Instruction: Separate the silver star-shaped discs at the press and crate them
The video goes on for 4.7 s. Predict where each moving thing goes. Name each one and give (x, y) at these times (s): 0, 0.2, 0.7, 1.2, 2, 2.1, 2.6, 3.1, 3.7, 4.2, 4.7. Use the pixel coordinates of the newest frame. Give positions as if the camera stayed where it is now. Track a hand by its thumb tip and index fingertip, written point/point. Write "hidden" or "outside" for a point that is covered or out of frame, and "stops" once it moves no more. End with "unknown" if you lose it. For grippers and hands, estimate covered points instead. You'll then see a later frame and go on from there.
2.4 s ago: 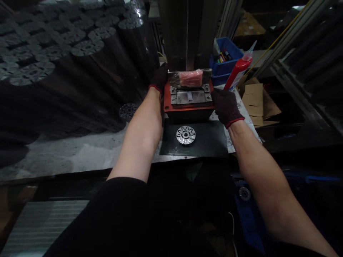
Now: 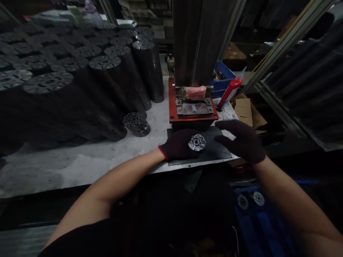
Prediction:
small rectangular metal insert: (194, 109) (198, 113) (207, 125) (216, 136) hidden hidden hidden hidden hidden hidden hidden
right hand: (212, 137)/(209, 125) (190, 120)/(188, 108) (190, 116)/(190, 110) (216, 137)/(213, 136) (202, 146)/(195, 141) (202, 142)/(195, 135) (200, 117)/(199, 123) (201, 134)/(200, 135) (202, 134)/(202, 143) (195, 122)/(192, 109) (209, 137)/(206, 138)

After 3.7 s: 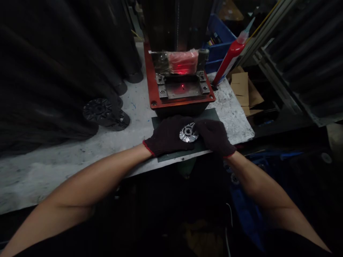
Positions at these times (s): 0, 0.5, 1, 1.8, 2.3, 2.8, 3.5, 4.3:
left hand: (193, 145)/(194, 123) (192, 143)/(193, 118) (191, 143)/(192, 120) (193, 148)/(192, 119) (192, 143)/(191, 119) (193, 142)/(193, 122) (191, 144)/(191, 115) (193, 146)/(190, 114)
right hand: (196, 123)/(197, 133) (186, 109)/(181, 89) (204, 125)/(201, 127) (184, 101)/(179, 85) (210, 125)/(204, 126) (195, 131)/(189, 131) (197, 109)/(194, 119) (185, 98)/(182, 98)

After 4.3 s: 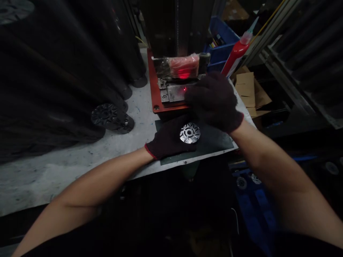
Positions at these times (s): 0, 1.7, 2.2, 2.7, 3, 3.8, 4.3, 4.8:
small rectangular metal insert: hidden (184, 91) (198, 109) (209, 124) hidden hidden hidden hidden
right hand: (185, 102)/(183, 101) (199, 123)/(192, 127) (184, 105)/(178, 88) (208, 129)/(201, 126) (197, 127)/(192, 130) (191, 100)/(188, 102) (195, 121)/(194, 127) (179, 103)/(177, 93)

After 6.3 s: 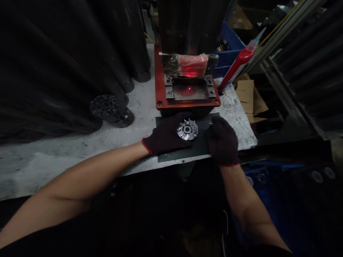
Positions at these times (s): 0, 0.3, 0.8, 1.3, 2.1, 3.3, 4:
silver star-patterned disc: (188, 129) (188, 130) (187, 130) (190, 130) (187, 130) (210, 122) (204, 132)
left hand: (191, 143)/(192, 114) (192, 142)/(192, 114) (191, 142)/(192, 114) (193, 140)/(198, 133) (191, 141)/(189, 115) (186, 126)/(192, 121) unknown
right hand: (205, 129)/(202, 130) (200, 123)/(193, 128) (196, 130)/(190, 127) (186, 98)/(184, 94) (198, 124)/(193, 127) (203, 128)/(207, 117) (200, 136)/(203, 126)

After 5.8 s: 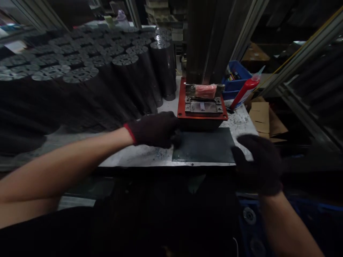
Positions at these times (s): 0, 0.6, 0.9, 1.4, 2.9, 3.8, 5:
silver star-patterned disc: (174, 136) (199, 141) stops
left hand: (171, 140)/(178, 130) (199, 156)/(203, 129) (200, 150)/(204, 131) (197, 153)/(206, 131) (198, 150)/(202, 130) (200, 152)/(202, 130) (201, 151)/(201, 129)
right hand: (225, 137)/(225, 127) (205, 113)/(204, 116) (208, 129)/(206, 137) (201, 126)/(201, 118) unknown

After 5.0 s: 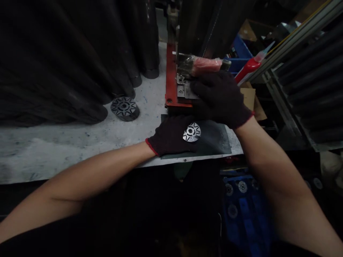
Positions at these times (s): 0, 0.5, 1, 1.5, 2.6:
small rectangular metal insert: hidden hidden hidden (200, 92) (208, 128)
left hand: (195, 145)/(195, 119) (195, 143)/(198, 126) (194, 144)/(196, 120) (195, 144)/(198, 123) (193, 143)/(196, 119)
right hand: (194, 104)/(193, 89) (199, 125)/(196, 134) (196, 101)/(193, 93) (199, 125)/(194, 133) (210, 129)/(203, 126)

